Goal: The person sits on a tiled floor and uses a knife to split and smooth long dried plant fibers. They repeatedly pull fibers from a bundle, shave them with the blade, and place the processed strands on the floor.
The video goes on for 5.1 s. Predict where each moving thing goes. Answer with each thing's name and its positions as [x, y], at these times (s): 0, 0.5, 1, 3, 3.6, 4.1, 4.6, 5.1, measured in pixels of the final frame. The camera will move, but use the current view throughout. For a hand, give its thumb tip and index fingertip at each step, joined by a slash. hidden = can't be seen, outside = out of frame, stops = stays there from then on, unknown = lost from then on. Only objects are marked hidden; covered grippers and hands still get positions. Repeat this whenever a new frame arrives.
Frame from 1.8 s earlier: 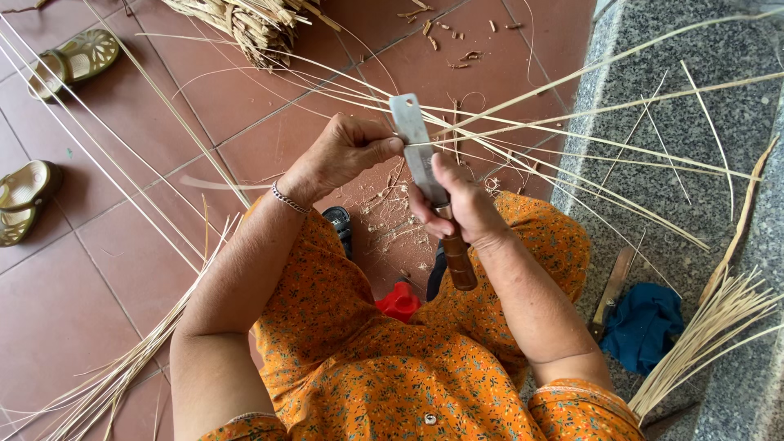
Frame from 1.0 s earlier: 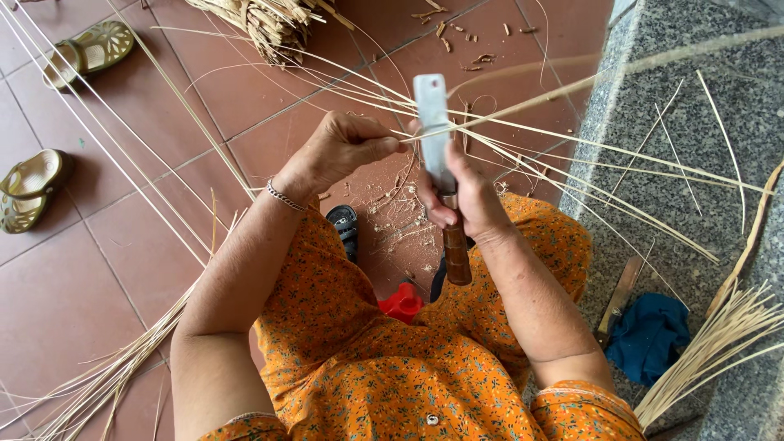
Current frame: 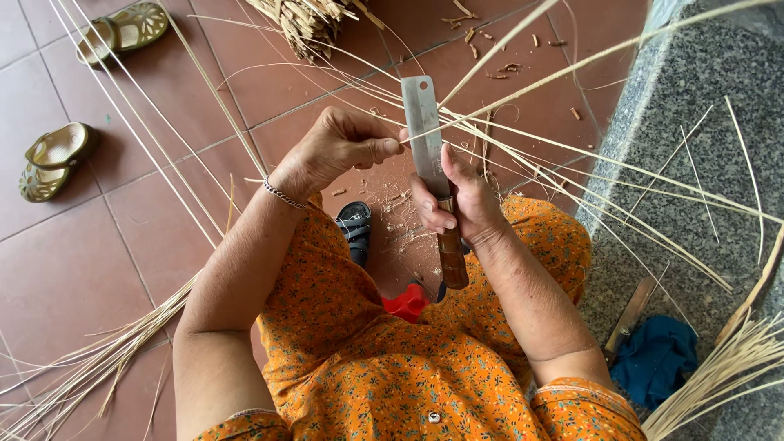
broad knife with wooden handle: [436, 184] [454, 164] [427, 185] [405, 208] [407, 188] [425, 164] [428, 166] [443, 147]
long pale fiber strip: [466, 118] [465, 99] [457, 113] [188, 32] [303, 118] [317, 153] [297, 143] [299, 129]
long pale fiber strip: hidden hidden hidden hidden [313, 110] [343, 139] [331, 128] [300, 144]
left hand: [396, 150]/[402, 139] [387, 138]/[397, 141] [390, 145]/[398, 134] [296, 19]/[297, 33] [274, 136]/[271, 132] [252, 194]/[252, 184] [220, 195]/[221, 188] [201, 182]/[182, 155]
right hand: [452, 145]/[403, 139] [482, 126]/[426, 112] [439, 148]/[391, 136] [384, 176]/[376, 171] [396, 159]/[380, 139] [426, 132]/[420, 126] [424, 133]/[411, 115] [440, 114]/[428, 92]

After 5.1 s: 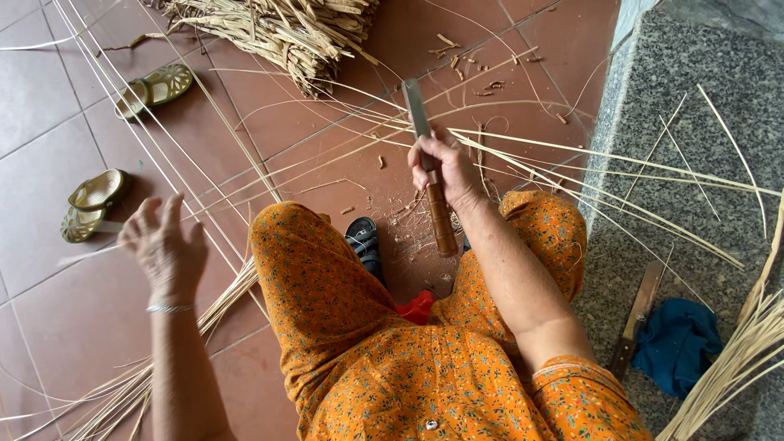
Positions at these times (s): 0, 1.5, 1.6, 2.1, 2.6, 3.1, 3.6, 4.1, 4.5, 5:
broad knife with wooden handle: [430, 169] [452, 190] [466, 183] [448, 187] [440, 192] [443, 181] [439, 194] [428, 195] [430, 213] [443, 205]
long pale fiber strip: [294, 165] [386, 156] [385, 158] [408, 163] [397, 157] [415, 158] [412, 180] [406, 181] [412, 226] [418, 195]
long pale fiber strip: [294, 179] [355, 138] stops
left hand: [207, 221]/[189, 198] [344, 189]/[345, 183] [343, 191]/[344, 185] [399, 179]/[398, 166] [395, 157]/[388, 163] [390, 149]/[389, 155] [387, 150]/[388, 157] [350, 125]/[358, 137] [129, 61]/[149, 67] [333, 182]/[333, 166]
right hand: [424, 140]/[411, 120] [446, 176]/[416, 128] [463, 164]/[429, 118] [437, 168]/[412, 143] [429, 170]/[411, 157] [426, 157]/[431, 126] [420, 176]/[409, 155] [399, 193]/[406, 161] [406, 222]/[402, 192] [416, 200]/[420, 171]

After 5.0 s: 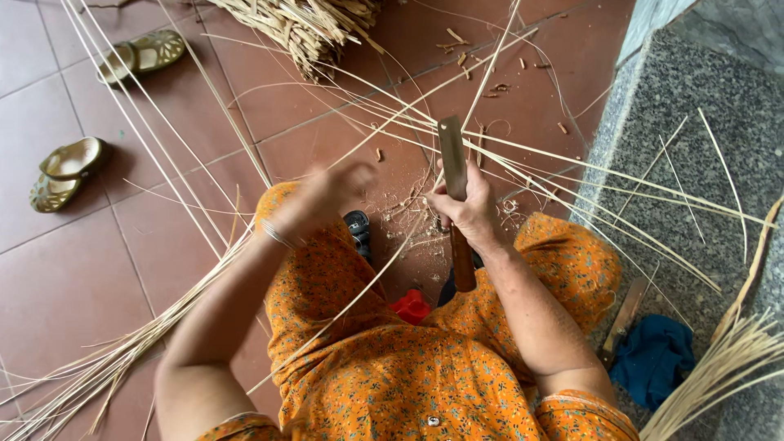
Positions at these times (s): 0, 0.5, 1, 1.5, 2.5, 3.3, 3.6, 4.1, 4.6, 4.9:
broad knife with wooden handle: [458, 203] [461, 207] [464, 198] [492, 192] [489, 202] [530, 195] [552, 191] [604, 193] [538, 213] [472, 212]
long pale fiber strip: [434, 190] [409, 179] [405, 182] [423, 174] [460, 167] [415, 180] [403, 187] [379, 179] [415, 159] [438, 178]
left hand: [347, 165]/[348, 149] [377, 211]/[378, 208] [357, 217]/[360, 214] [336, 212]/[340, 208] [448, 174]/[448, 166] [393, 191]/[392, 186] [386, 198]/[387, 193] [355, 188]/[358, 183] [402, 168]/[405, 164] [433, 186]/[434, 181]
right hand: [431, 194]/[439, 166] [458, 177]/[439, 149] [455, 169]/[451, 142] [488, 165]/[484, 147] [490, 175]/[489, 167] [533, 168]/[533, 160] [557, 160]/[554, 158] [621, 165]/[624, 156] [545, 196]/[528, 192] [473, 194]/[464, 174]

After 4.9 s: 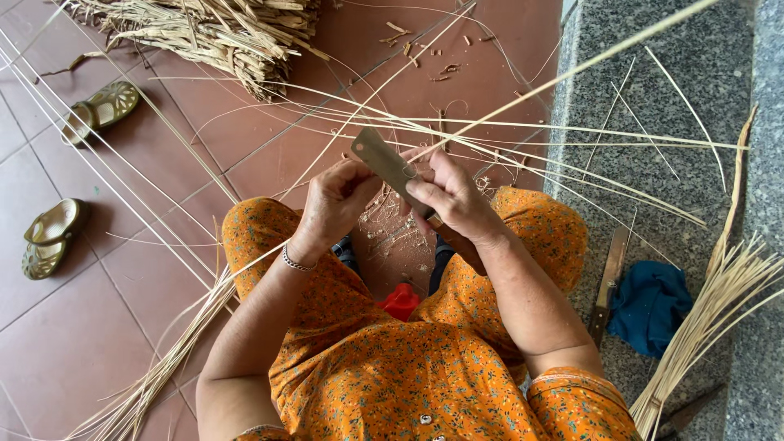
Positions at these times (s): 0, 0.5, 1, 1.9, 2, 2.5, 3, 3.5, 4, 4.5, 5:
broad knife with wooden handle: [419, 200] [428, 191] [431, 190] [486, 162] [496, 160] [546, 151] [477, 181] [444, 183] [455, 191] [572, 136] [438, 183]
long pale fiber strip: [380, 175] [382, 180] [379, 182] [353, 197] [348, 198] [330, 201] [363, 164] [375, 169] [366, 165] [363, 161] [378, 171]
left hand: [378, 183]/[379, 178] [376, 190]/[376, 187] [367, 192]/[368, 187] [340, 208]/[342, 201] [332, 210]/[333, 204] [309, 214]/[313, 208] [352, 173]/[357, 168] [365, 179]/[366, 176] [362, 175]/[361, 170] [355, 171]/[358, 167] [368, 179]/[374, 176]
right hand: [414, 182]/[402, 165] [422, 169]/[422, 164] [425, 169]/[427, 162] [483, 135]/[482, 129] [496, 130]/[496, 124] [555, 121]/[556, 117] [478, 165]/[470, 114] [438, 158]/[435, 126] [444, 165]/[430, 138] [597, 108]/[618, 76] [433, 162]/[443, 114]

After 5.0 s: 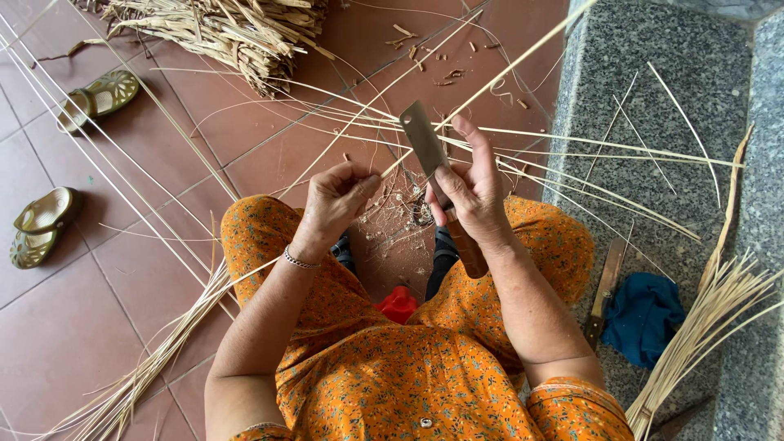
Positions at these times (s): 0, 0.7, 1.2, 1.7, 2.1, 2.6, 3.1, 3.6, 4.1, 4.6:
broad knife with wooden handle: [445, 189] [458, 190] [464, 171] [605, 150] [543, 170] [480, 174] [546, 157] [454, 201] [436, 193] [446, 201]
long pale fiber strip: [385, 174] [382, 175] [387, 182] [375, 176] [374, 174] [387, 191] [373, 180] [378, 171] [384, 175] [382, 181]
left hand: [374, 181]/[379, 178] [373, 181]/[378, 179] [378, 189]/[383, 187] [365, 184]/[369, 180] [362, 180]/[366, 179] [376, 197]/[380, 194] [362, 188]/[366, 184] [368, 178]/[373, 178] [376, 184]/[378, 182] [357, 166]/[362, 174]
right hand: [441, 168]/[453, 120] [457, 174]/[473, 119] [461, 159]/[466, 129] [644, 134]/[670, 111] [560, 158]/[566, 95] [482, 151]/[496, 108] [562, 134]/[581, 97] [451, 183]/[450, 129] [434, 176]/[424, 154] [442, 180]/[427, 160]

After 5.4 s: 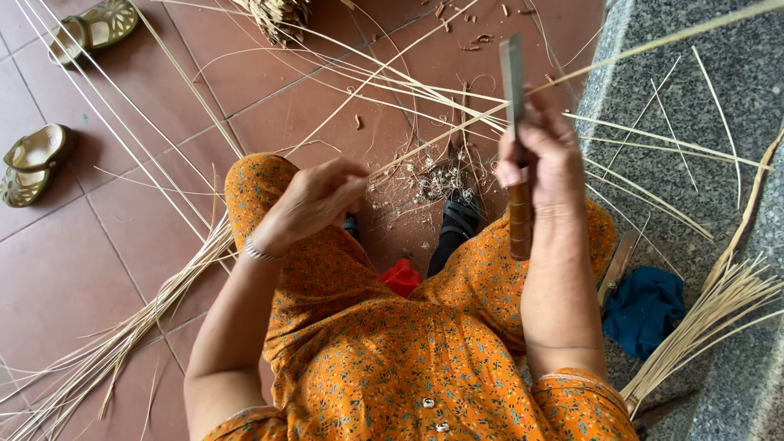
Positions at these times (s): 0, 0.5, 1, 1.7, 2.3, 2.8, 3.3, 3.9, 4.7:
broad knife with wooden handle: [517, 149] [433, 203] [439, 189] [439, 187] [458, 173] [492, 152] [450, 178] [527, 149] [571, 146]
long pale fiber strip: [392, 164] [387, 174] [384, 179] [388, 176] [379, 187] [358, 197] [380, 184] [333, 200] [339, 158]
left hand: [361, 185]/[366, 177] [376, 186]/[381, 184] [367, 194]/[373, 192] [373, 192]/[374, 191] [354, 209]/[355, 204] [330, 219]/[329, 215] [361, 199]/[360, 194] [310, 216]/[310, 211] [314, 182]/[315, 177]
right hand: [523, 123]/[520, 89] [421, 188]/[407, 164] [430, 167]/[427, 156] [430, 167]/[430, 160] [450, 150]/[451, 141] [489, 124]/[488, 120] [441, 154]/[442, 153] [526, 119]/[528, 116] [586, 127]/[576, 122]

